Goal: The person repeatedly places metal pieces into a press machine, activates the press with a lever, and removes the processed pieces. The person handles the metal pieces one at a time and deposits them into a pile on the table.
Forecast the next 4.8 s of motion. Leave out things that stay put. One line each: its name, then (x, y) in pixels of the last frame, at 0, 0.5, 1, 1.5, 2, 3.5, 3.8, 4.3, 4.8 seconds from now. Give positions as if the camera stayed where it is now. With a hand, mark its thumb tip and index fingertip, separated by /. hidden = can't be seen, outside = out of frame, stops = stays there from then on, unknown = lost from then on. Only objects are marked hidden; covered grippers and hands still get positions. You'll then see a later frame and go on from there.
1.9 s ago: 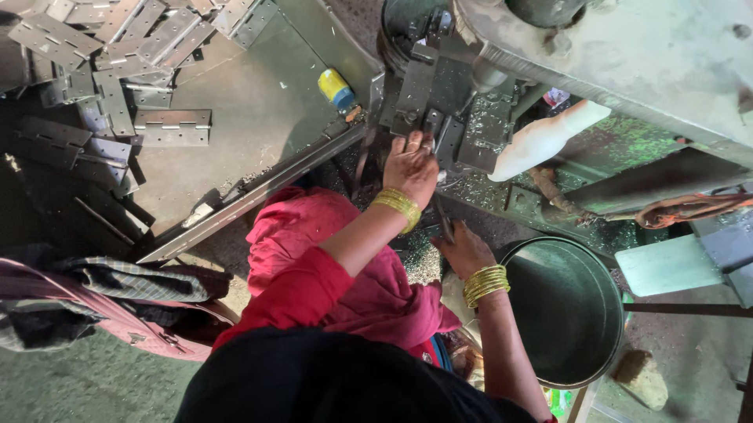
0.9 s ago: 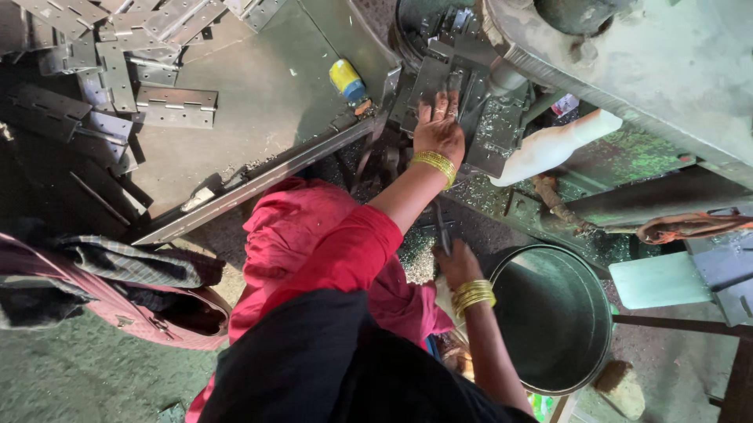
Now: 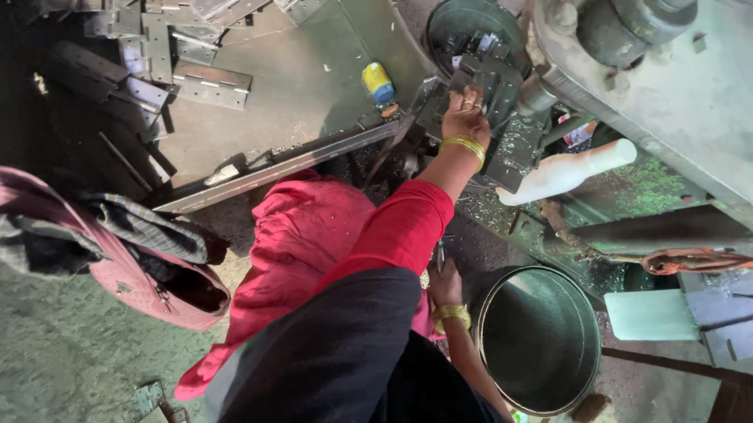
metal press lever: (440, 253) (456, 245) (456, 245) (453, 230) (444, 234) (443, 237) (438, 236) (437, 227) (457, 235)
steel hinge: (138, 102) (101, 111) (298, 85) (465, 145) (486, 134) (491, 105) (487, 93) (473, 119) (511, 136)
left hand: (472, 113)/(472, 87) (150, 116)/(135, 110) (288, 99)/(294, 86) (450, 171)/(458, 153) (453, 158)/(451, 160) (456, 132)/(453, 119) (462, 131)/(464, 113) (447, 150)/(459, 121) (483, 152)/(479, 151)
right hand: (434, 259)/(445, 263) (476, 242)/(494, 233) (475, 231)/(488, 222) (448, 240)/(463, 232) (430, 251)/(439, 261) (428, 252)/(435, 260) (426, 256)/(432, 266) (445, 243)/(464, 233) (451, 234)/(473, 226)

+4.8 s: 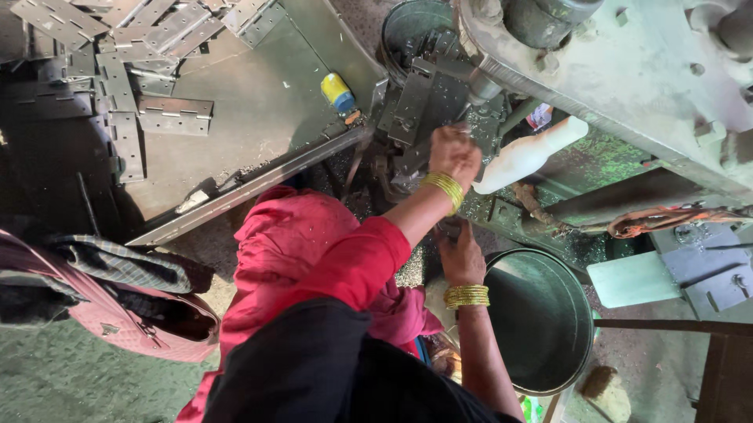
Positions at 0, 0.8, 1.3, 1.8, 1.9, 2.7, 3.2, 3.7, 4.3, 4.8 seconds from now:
metal press lever: (440, 231) (429, 241) (427, 243) (428, 244) (434, 237) (434, 234) (434, 234) (439, 222) (440, 244) (432, 239)
steel hinge: (461, 127) (445, 125) (441, 119) (444, 102) (444, 94) hidden hidden hidden hidden hidden
steel hinge: (125, 147) (125, 147) (125, 147) (125, 147) (125, 147) (93, 141) (355, 124) (445, 128) (457, 123) (452, 119)
left hand: (455, 153)/(451, 153) (436, 153)/(432, 157) (436, 154)/(433, 149) (441, 135)/(441, 113) (441, 129)/(439, 105) (133, 143)/(121, 147) (342, 142)/(348, 133) (433, 143)/(434, 124) (443, 143)/(446, 118) (437, 156)/(439, 138)
right hand: (436, 233)/(456, 223) (418, 251)/(429, 252) (416, 257)/(428, 259) (418, 258)/(428, 263) (424, 258)/(435, 262) (469, 229)/(482, 223) (454, 222)/(463, 214) (441, 233)/(457, 223) (424, 256)/(435, 257) (422, 259)/(433, 257)

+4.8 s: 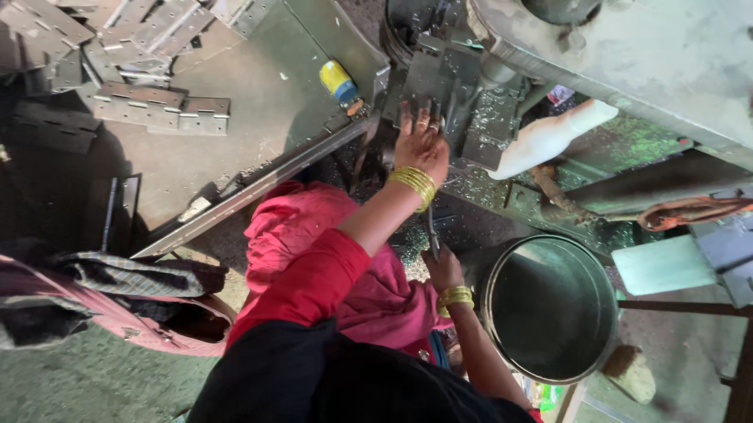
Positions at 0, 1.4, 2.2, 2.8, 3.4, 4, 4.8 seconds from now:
metal press lever: (432, 235) (484, 212) (428, 241) stops
steel hinge: (442, 114) (500, 144) (442, 121) (433, 121) (438, 88) hidden hidden
steel hinge: (139, 106) (139, 106) (139, 106) (139, 106) (139, 106) (109, 130) (385, 161)
left hand: (432, 147)/(433, 127) (430, 153)/(436, 137) (425, 156)/(423, 152) (424, 155)/(425, 136) (431, 118)/(425, 92) (156, 126)/(153, 97) (367, 146)/(371, 120)
right hand: (423, 254)/(434, 251) (458, 220)/(475, 209) (418, 255)/(428, 257) (415, 256)/(427, 260) (421, 260)/(435, 262) (466, 242)/(480, 235) (438, 237)/(463, 217)

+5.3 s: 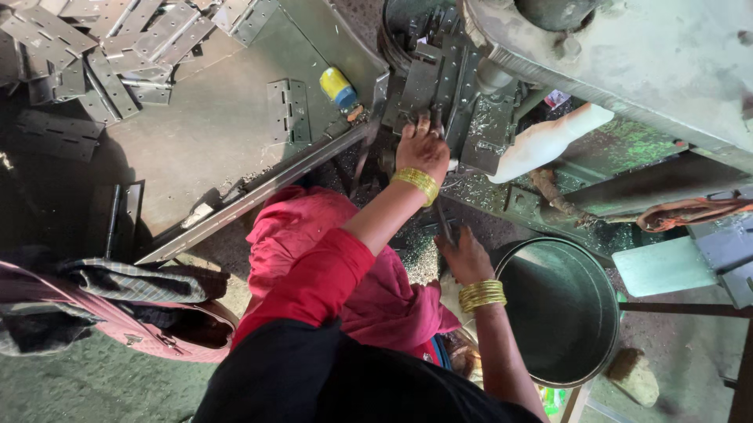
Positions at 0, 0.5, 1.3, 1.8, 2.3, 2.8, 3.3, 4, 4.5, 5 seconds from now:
metal press lever: (445, 223) (440, 225) (437, 231) (476, 211) (464, 218) (432, 233) (425, 239) (435, 231) (423, 228) (410, 223)
steel hinge: (440, 118) (445, 107) (446, 83) (451, 129) (449, 120) (431, 120) (438, 107) (444, 85) hidden hidden
left hand: (435, 158)/(432, 146) (438, 138)/(437, 121) (439, 121)/(439, 102) (421, 166)/(422, 135) (437, 133)/(426, 130) (423, 146)/(425, 121) (429, 142)/(430, 119) (430, 130)/(431, 117) (393, 135)/(401, 107) (357, 135)/(354, 109)
right hand: (435, 242)/(452, 238) (434, 249)/(446, 252) (432, 254)/(443, 255) (453, 223)/(480, 203) (439, 218)/(465, 204) (420, 248)/(438, 243) (420, 254)/(431, 258) (425, 256)/(437, 260) (420, 250)/(429, 251) (406, 245)/(416, 243)

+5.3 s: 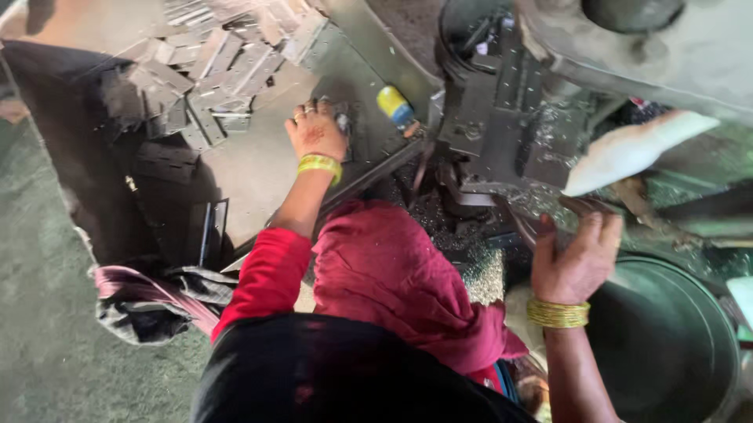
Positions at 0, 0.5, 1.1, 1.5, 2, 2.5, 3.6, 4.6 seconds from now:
metal press lever: (520, 223) (520, 223) (506, 227) (501, 231) (487, 246) (482, 249) (509, 241) (499, 237)
steel hinge: (338, 127) (330, 151) (505, 149) (496, 128) (501, 114) (501, 98) (541, 133) (504, 109)
left hand: (339, 131)/(325, 104) (321, 137)/(308, 117) (486, 179)/(501, 154) (486, 164)/(492, 134) (493, 154)/(488, 134) (492, 137)/(490, 119) (536, 147)/(540, 130) (497, 138)/(495, 127)
right hand: (541, 220)/(568, 210) (524, 226)/(546, 216) (506, 240)/(519, 234) (491, 252)/(512, 244) (481, 258)/(492, 261) (476, 259)/(491, 258) (514, 240)/(534, 222) (489, 258)/(509, 259)

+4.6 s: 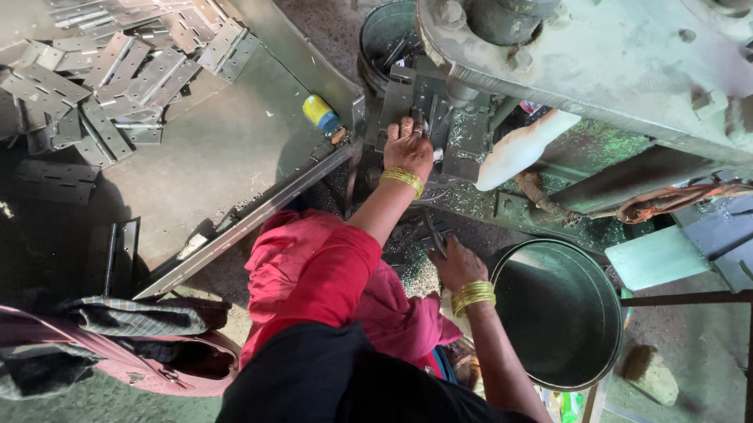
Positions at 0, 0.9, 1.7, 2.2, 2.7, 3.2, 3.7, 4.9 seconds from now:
metal press lever: (435, 237) (430, 249) (434, 242) (434, 242) (434, 242) (434, 242) (434, 242) (426, 254)
steel hinge: (424, 121) (422, 92) hidden hidden hidden hidden hidden hidden
steel hinge: (55, 182) (55, 182) (79, 218) (268, 146) stops
steel hinge: (102, 133) (102, 133) (102, 133) (103, 160) (220, 210) stops
steel hinge: (164, 79) (164, 79) (164, 79) (164, 79) (142, 108) (208, 167) hidden (182, 202)
steel hinge: hidden hidden hidden hidden hidden hidden (224, 114) (413, 139)
left hand: (422, 148)/(420, 140) (425, 128)/(418, 111) (139, 202)/(103, 201) (191, 150)/(191, 146) (188, 142)/(153, 109) (216, 170)/(215, 157) (220, 139)/(217, 115) (412, 168)/(412, 162)
right hand: (429, 258)/(446, 257) (428, 262)/(442, 260) (481, 229)/(501, 209) (484, 226)/(499, 202) (484, 230)/(503, 217) (468, 224)/(484, 208) (461, 218)/(476, 205) (427, 269)/(439, 268)

